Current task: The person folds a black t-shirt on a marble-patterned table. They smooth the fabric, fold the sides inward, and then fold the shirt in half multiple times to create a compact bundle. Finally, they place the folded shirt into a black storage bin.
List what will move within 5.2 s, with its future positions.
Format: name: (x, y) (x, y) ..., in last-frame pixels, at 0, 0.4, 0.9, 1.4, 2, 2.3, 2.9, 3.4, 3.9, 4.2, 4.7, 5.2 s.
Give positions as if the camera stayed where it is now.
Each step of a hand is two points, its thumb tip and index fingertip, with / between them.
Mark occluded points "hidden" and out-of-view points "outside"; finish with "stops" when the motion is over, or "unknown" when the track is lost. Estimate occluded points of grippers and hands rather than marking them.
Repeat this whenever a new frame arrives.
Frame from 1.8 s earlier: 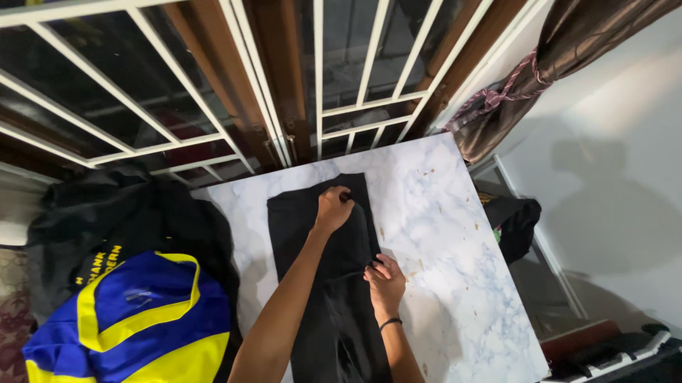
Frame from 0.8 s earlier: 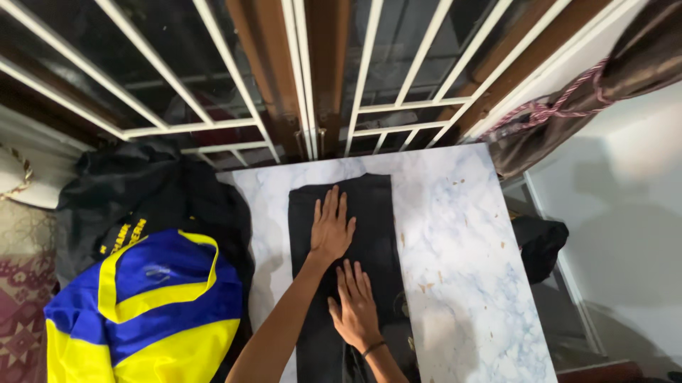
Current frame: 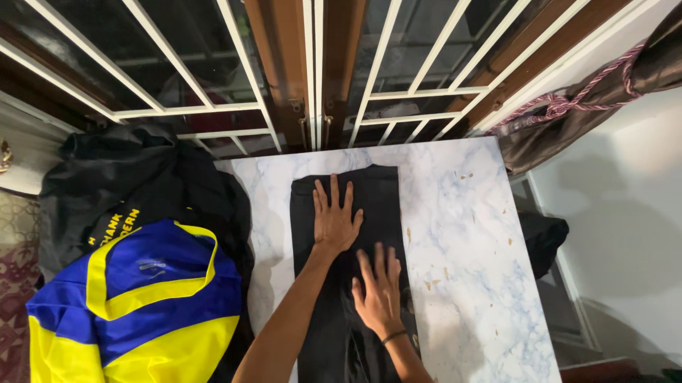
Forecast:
black t-shirt: (352, 287) (351, 283) (351, 265) (350, 272) (359, 305) (366, 312) (367, 309) (366, 316) (371, 311) (367, 307) (368, 350) (367, 352)
left hand: (361, 210)/(349, 183) (348, 244)/(339, 215) (349, 214)/(339, 186) (339, 306)/(340, 289) outside/(359, 364) outside/(364, 372) outside outside outside outside outside outside
right hand: (354, 281)/(360, 254) (355, 277)/(364, 246) (355, 244)/(364, 215) (354, 238)/(364, 208) (392, 351)/(396, 329) outside outside outside outside outside outside outside

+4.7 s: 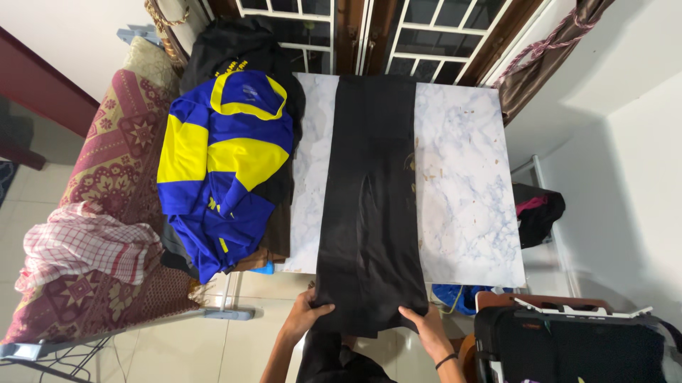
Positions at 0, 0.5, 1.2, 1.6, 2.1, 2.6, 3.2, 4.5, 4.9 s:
black t-shirt: (371, 202) (370, 176) (375, 141) (375, 150) (374, 154) (374, 158) (375, 165) (364, 155) (373, 158)
left hand: (332, 307)/(334, 292) (341, 239)/(342, 229) (341, 155)/(346, 155) (330, 185)/(327, 185) (328, 217)/(323, 216) (330, 229)/(328, 231) (331, 237)/(323, 240) (325, 230)/(320, 234) (326, 235)/(319, 232)
right hand: (402, 309)/(404, 300) (413, 243)/(407, 239) (425, 162)/(410, 165) (427, 205)/(426, 203) (413, 220)/(414, 223) (418, 233)/(417, 237) (398, 197)/(402, 191) (329, 155)/(330, 140) (327, 219)/(321, 224)

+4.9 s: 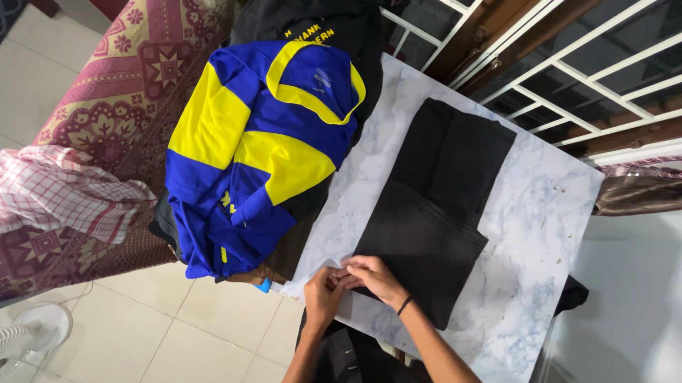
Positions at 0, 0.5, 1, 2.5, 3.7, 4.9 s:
black t-shirt: (434, 211) (429, 206) (433, 215) (412, 214) (414, 206) (420, 204)
left hand: (346, 279)/(339, 273) (347, 279)/(337, 278) (359, 279)/(359, 277) (455, 252)/(464, 245) (438, 234)/(431, 223) (444, 219)/(439, 207)
right hand: (353, 261)/(344, 261) (379, 178)/(370, 181) (398, 272)/(391, 263) (422, 331)/(424, 329) (433, 327)/(426, 323) (431, 323)/(438, 334)

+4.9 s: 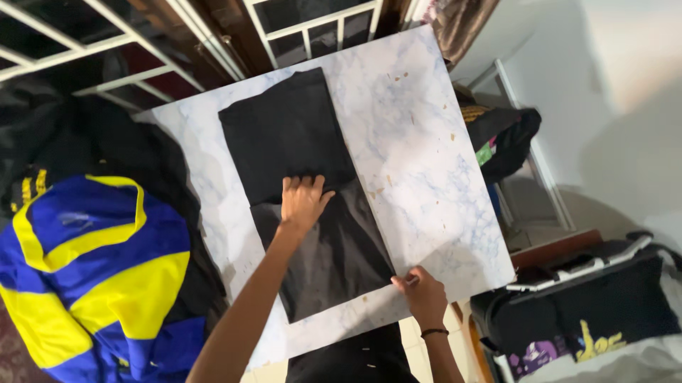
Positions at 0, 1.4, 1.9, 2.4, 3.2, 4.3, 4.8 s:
black t-shirt: (304, 194) (312, 191) (311, 187) (312, 196) (314, 197) (313, 209) (312, 199)
left hand: (331, 190)/(319, 184) (314, 224)/(302, 215) (316, 218)/(291, 195) (317, 221)/(290, 198) (334, 271)/(318, 246) (322, 275)/(304, 253) (333, 260)/(321, 239)
right hand: (394, 278)/(409, 280) (348, 229)/(337, 217) (325, 219)/(322, 188) (325, 219)/(322, 191) (355, 262)/(353, 240) (354, 257)/(346, 239) (343, 250)/(339, 227)

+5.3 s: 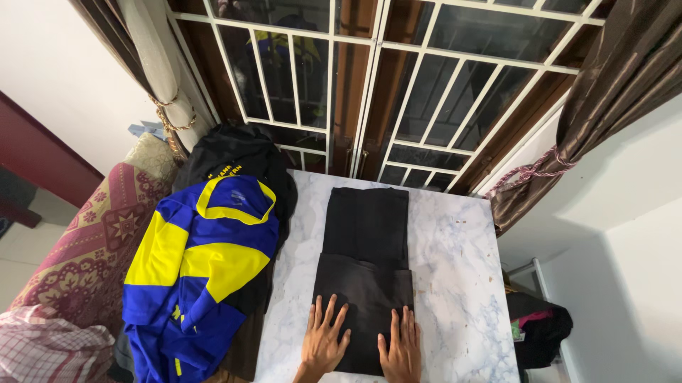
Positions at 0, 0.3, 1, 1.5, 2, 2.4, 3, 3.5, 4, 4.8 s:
black t-shirt: (365, 277) (367, 275) (368, 279) (366, 275) (368, 271) (369, 270) (369, 271) (370, 271) (381, 287) (373, 286)
left hand: (349, 332)/(345, 305) (350, 332)/(345, 305) (360, 323)/(355, 299) (350, 306)/(339, 283) (353, 288)/(340, 264) (356, 289)/(340, 264) (369, 284)/(365, 262) (347, 277)/(332, 255) (333, 292)/(321, 275) (322, 303)/(318, 299)
right hand: (381, 337)/(396, 311) (382, 334)/(397, 308) (371, 328)/(376, 304) (382, 315)/(393, 292) (383, 297)/(401, 276) (388, 294)/(405, 275) (377, 289)/(389, 268) (395, 289)/(409, 269) (388, 313)/(400, 293) (343, 264)/(344, 259)

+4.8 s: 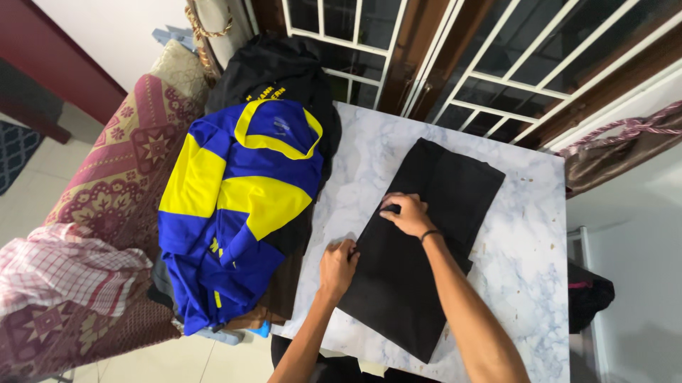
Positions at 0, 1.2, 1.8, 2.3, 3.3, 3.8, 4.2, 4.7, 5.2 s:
black t-shirt: (413, 243) (417, 238) (414, 242) (413, 245) (418, 240) (420, 242) (390, 237) (394, 235) (393, 232)
left hand: (357, 253)/(352, 249) (328, 293)/(325, 290) (328, 294)/(326, 292) (344, 280)/(345, 265) (366, 276)/(370, 255) (366, 279)/(368, 258) (370, 302)/(363, 273) (441, 312)/(446, 284) (445, 249)/(435, 221)
right hand: (381, 215)/(383, 209) (340, 289)/(335, 273) (354, 237)/(366, 213) (363, 250)/(366, 229) (379, 273)/(395, 250) (403, 308)/(425, 286) (418, 292)/(424, 272) (435, 342)/(443, 320) (435, 341)/(443, 317)

